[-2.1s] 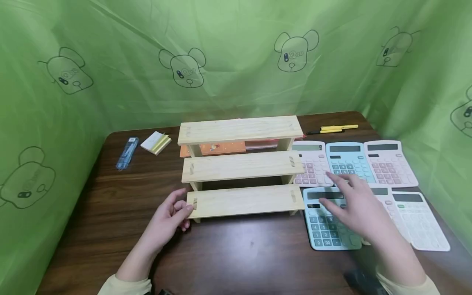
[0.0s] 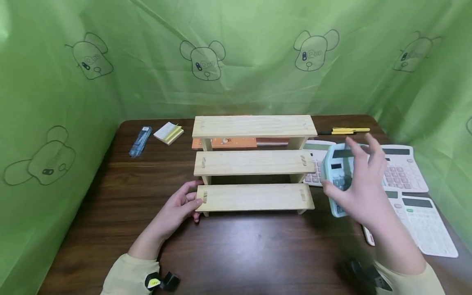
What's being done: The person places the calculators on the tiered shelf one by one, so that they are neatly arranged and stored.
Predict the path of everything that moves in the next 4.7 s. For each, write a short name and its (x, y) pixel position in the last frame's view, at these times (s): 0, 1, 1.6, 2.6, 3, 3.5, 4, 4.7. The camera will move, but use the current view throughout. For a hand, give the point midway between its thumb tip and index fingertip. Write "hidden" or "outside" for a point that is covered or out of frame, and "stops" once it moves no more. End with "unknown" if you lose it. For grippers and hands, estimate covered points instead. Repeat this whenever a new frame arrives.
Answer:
light blue calculator: (344, 179) (285, 139) (272, 134) (250, 127) (246, 123) (241, 122) (234, 119) (229, 117)
right hand: (337, 163) (272, 135) (254, 131) (254, 142) (255, 140) (248, 137) (244, 135) (239, 134)

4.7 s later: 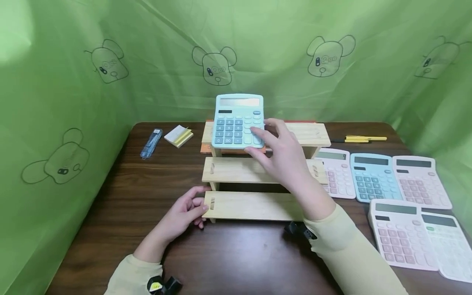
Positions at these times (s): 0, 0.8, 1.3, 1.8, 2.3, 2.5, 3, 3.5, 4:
right hand: (247, 140) (249, 135) (293, 147) (332, 144) (327, 156) (320, 160) (318, 168) (315, 168) (320, 157)

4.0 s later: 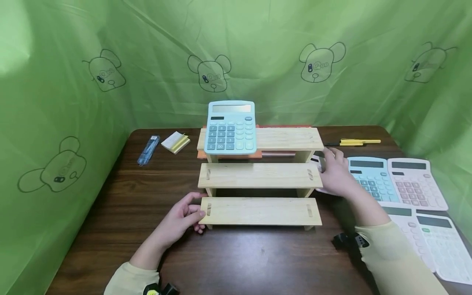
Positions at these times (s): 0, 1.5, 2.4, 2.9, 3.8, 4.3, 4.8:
pink calculator: (325, 172) (341, 142) (317, 135) (306, 132) (286, 129) stops
right hand: (316, 160) (340, 137) (300, 137) (291, 141) (292, 148) stops

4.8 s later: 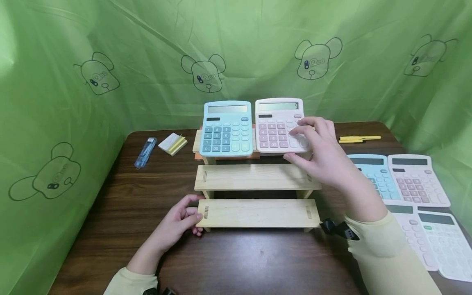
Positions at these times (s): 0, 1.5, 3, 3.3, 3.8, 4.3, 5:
light blue calculator: (374, 178) (374, 178) (370, 178) (366, 176) (360, 175) (357, 173) (350, 179)
right hand: (289, 147) (291, 146) (354, 161) (347, 164) (348, 162) (349, 163) (345, 168)

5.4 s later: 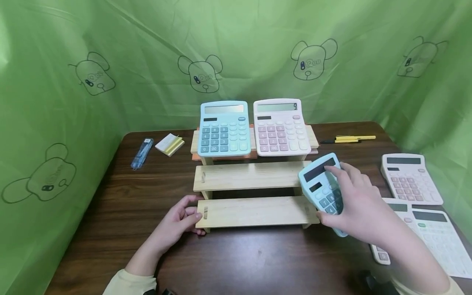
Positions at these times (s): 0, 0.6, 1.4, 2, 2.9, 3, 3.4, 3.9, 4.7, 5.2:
light blue calculator: (328, 194) (305, 190) (282, 186) (264, 182) (245, 181) (242, 181) (231, 177) (228, 175) stops
right hand: (324, 191) (299, 194) (274, 187) (273, 197) (258, 198) (255, 198) (242, 194) (239, 192) (240, 190) (236, 153)

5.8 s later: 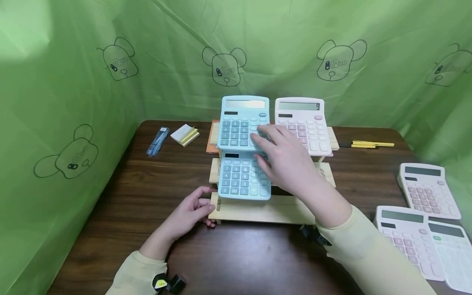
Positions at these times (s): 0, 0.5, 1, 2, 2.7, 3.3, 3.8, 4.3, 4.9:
pink calculator: (409, 242) (409, 242) (409, 242) (409, 242) (411, 243) (404, 238) (395, 231) (352, 214) (325, 192)
right hand: (252, 145) (253, 148) (258, 151) (381, 200) (395, 225) (397, 223) (386, 219) (343, 211) (315, 192)

